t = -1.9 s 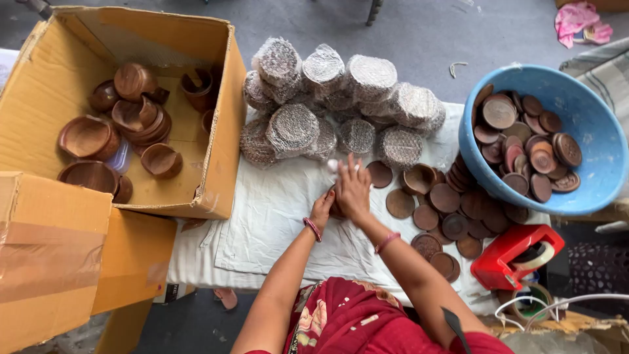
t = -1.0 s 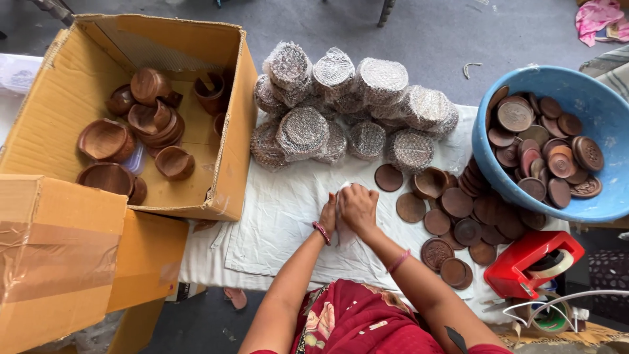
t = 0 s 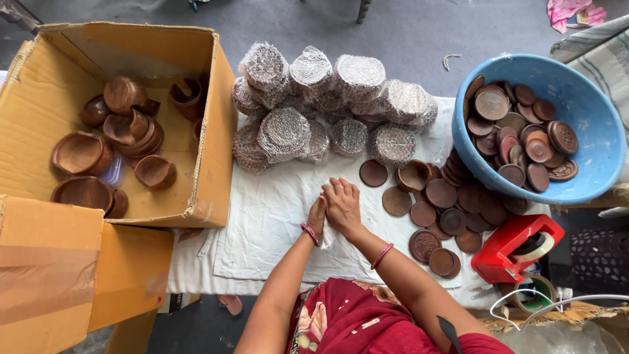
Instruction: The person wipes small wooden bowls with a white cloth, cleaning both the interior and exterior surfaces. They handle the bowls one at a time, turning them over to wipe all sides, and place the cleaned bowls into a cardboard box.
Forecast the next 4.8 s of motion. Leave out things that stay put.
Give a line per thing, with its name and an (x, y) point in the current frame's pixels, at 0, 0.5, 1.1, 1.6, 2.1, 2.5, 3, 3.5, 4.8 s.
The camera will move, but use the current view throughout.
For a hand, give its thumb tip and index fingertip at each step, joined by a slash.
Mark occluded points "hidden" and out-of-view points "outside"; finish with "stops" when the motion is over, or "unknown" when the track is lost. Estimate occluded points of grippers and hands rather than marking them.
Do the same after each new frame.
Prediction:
white wiping cloth: (329, 234) (343, 201) (345, 213) (347, 198) (347, 200) (350, 194) (353, 192) (346, 206) (350, 195)
left hand: (323, 195)/(334, 189) (346, 212)/(333, 189) (350, 221)/(330, 189) (350, 218)/(327, 188) (354, 217)/(331, 187) (343, 209)/(335, 190) (343, 209)/(339, 191) (352, 218)/(327, 187) (332, 205)/(331, 190)
right hand: (325, 192)/(325, 182) (334, 176)/(334, 175) (327, 183)/(334, 182) (334, 171)/(340, 171) (334, 172)/(341, 172) (306, 203)/(314, 192) (312, 205)/(318, 194) (327, 179)/(333, 176) (309, 191)/(317, 185)

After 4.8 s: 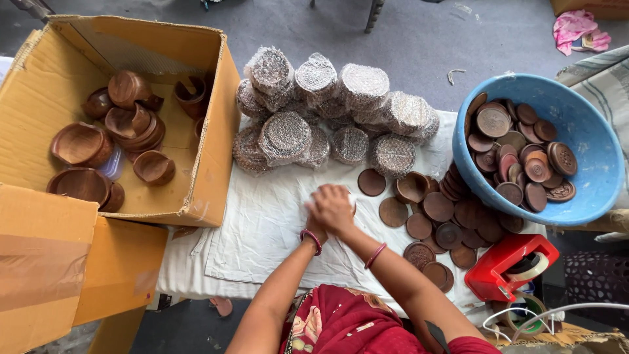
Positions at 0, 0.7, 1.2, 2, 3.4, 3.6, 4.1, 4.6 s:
small round wooden bowl: (324, 215) (330, 209) (333, 212) (331, 216) (336, 203) (339, 200) (331, 201) (325, 208)
white wiping cloth: (350, 205) (342, 223) (346, 215) (353, 201) hidden hidden hidden hidden
left hand: (331, 213)/(331, 197) (344, 225)/(325, 199) (350, 231)/(330, 201) (347, 227)/(328, 204) (340, 221)/(331, 201) (339, 216)/(331, 193) (337, 223)/(330, 201) (330, 221)/(328, 201)
right hand: (309, 198)/(317, 193) (326, 193)/(333, 195) (313, 188)/(322, 187) (308, 193)/(319, 194) (325, 204)/(333, 178) (318, 215)/(333, 186) (327, 191)/(337, 180) (316, 196)/(322, 183)

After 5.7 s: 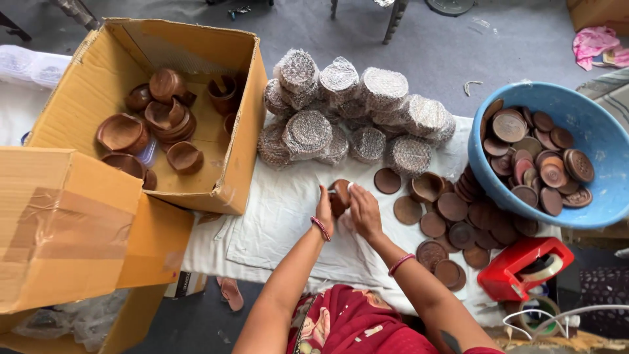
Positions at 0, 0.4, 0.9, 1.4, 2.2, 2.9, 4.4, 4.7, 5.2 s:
small round wooden bowl: (339, 197) (334, 198) (338, 193) (344, 210) (356, 202) stops
white wiping cloth: (351, 191) (341, 196) (345, 197) (364, 208) (371, 186) (348, 192) (354, 188) (346, 192) (369, 201)
left hand: (321, 185)/(341, 187) (331, 185)/(334, 186) (314, 171)/(347, 182) (337, 187)/(340, 192) (357, 222)/(356, 188) (355, 218)/(341, 180) (367, 219)/(336, 185) (364, 225)/(337, 188) (363, 223)/(340, 185)
right hand: (349, 205)/(347, 189) (343, 206)/(341, 191) (331, 206)/(329, 195) (346, 181)/(333, 184) (375, 174)/(390, 174) (348, 203)/(343, 193) (360, 189)/(361, 183) (349, 186)/(351, 184) (367, 201)/(373, 199)

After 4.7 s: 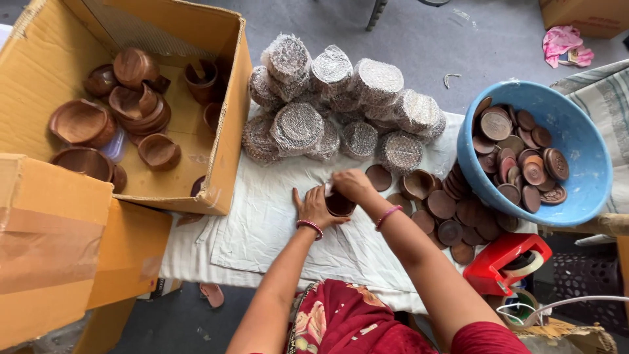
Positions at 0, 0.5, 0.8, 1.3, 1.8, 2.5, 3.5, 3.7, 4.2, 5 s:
small round wooden bowl: (339, 200) (338, 198) (340, 199) (342, 203) (338, 201) (336, 201) (336, 199) (345, 214) (336, 193) (327, 198)
white wiping cloth: (330, 187) (354, 197) (339, 185) (341, 189) (343, 193) (334, 188) (351, 202) (368, 223) (353, 191) (329, 175)
left hand: (350, 222)/(322, 183) (350, 220)/(325, 181) (351, 223)/(326, 183) (351, 230)/(325, 177) (348, 225)/(320, 179) (346, 220)/(320, 183) (345, 220)/(321, 184) (341, 243)/(337, 191) (324, 180)/(335, 183) (314, 185)/(326, 185)
right hand: (334, 181)/(336, 179) (352, 196)/(358, 194) (342, 182)/(344, 178) (344, 188)/(343, 184) (350, 193)/(346, 179) (335, 188)/(336, 189) (350, 207)/(359, 194) (368, 227)/(367, 208) (340, 210)/(347, 193) (329, 180)/(329, 172)

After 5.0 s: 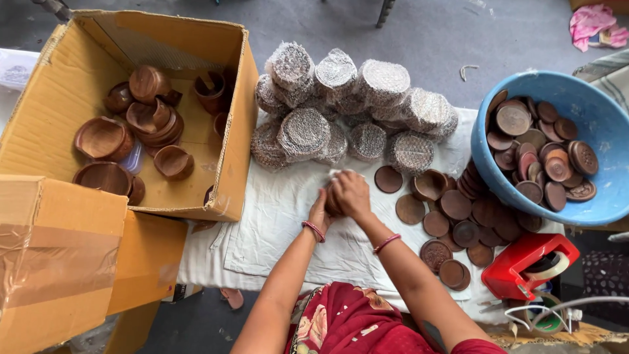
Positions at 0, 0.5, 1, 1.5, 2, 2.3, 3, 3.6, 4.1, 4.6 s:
small round wooden bowl: (335, 200) (332, 203) (337, 198) (340, 191) (334, 194) (339, 193) (343, 188) (345, 191) (346, 192) (350, 193)
white wiping cloth: (335, 177) (329, 181) (339, 181) (337, 192) (332, 186) (340, 205) (343, 204) (345, 207) stops
bunch of round wooden coasters: (555, 164) (555, 164) (555, 164) (555, 164) (555, 164) (555, 164) (558, 154) (561, 146) (558, 146) (528, 135)
left hand: (321, 188)/(334, 186) (314, 187)/(332, 185) (318, 184)/(331, 182) (320, 184)/(333, 181) (309, 182)/(333, 181) (316, 181)/(336, 183) (336, 185)/(337, 180) (337, 186)/(336, 185) stops
right hand: (335, 183)/(335, 174) (323, 186)/(324, 179) (326, 190)/(326, 176) (329, 210)/(334, 186) (314, 199)/(317, 177) (333, 215)/(338, 190) (538, 130)/(551, 129) (524, 159)/(566, 153) (537, 173)/(558, 164) (517, 147)/(526, 142)

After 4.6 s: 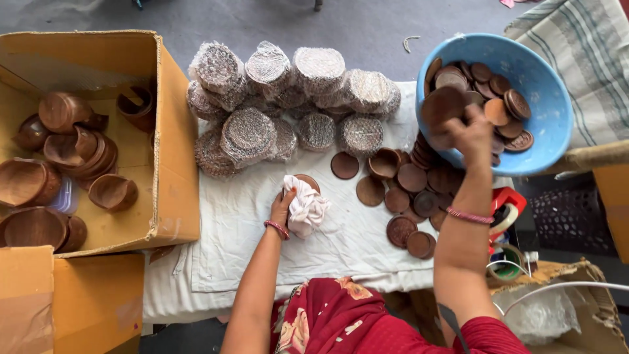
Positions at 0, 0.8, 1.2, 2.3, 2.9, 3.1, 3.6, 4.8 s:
small round wooden bowl: (304, 191) (299, 192) (292, 196) (299, 199) (290, 205) (299, 203) (291, 198) (283, 204)
white wiping cloth: (306, 206) (293, 200) (296, 193) (356, 173) (165, 161) (242, 178) (275, 181) (263, 196)
notched wooden holder bowl: (383, 163) (383, 163) (383, 163) (380, 167) (131, 163) (82, 191) stops
bunch of round wooden coasters: (445, 112) (355, 217) stops
left hand: (293, 188)/(295, 185) (281, 186)/(290, 188) (272, 188)/(290, 184) (277, 187)/(289, 188) (277, 188)/(289, 186) (302, 198)/(295, 196) (277, 187)/(286, 187) (260, 190)/(280, 188)
right hand: (448, 122)/(456, 116) (300, 204)/(297, 191) (290, 208)/(298, 184) (353, 177)/(359, 164) (178, 189)/(165, 165) (248, 187)/(244, 177) (274, 192)/(275, 171) (266, 202)/(264, 194)

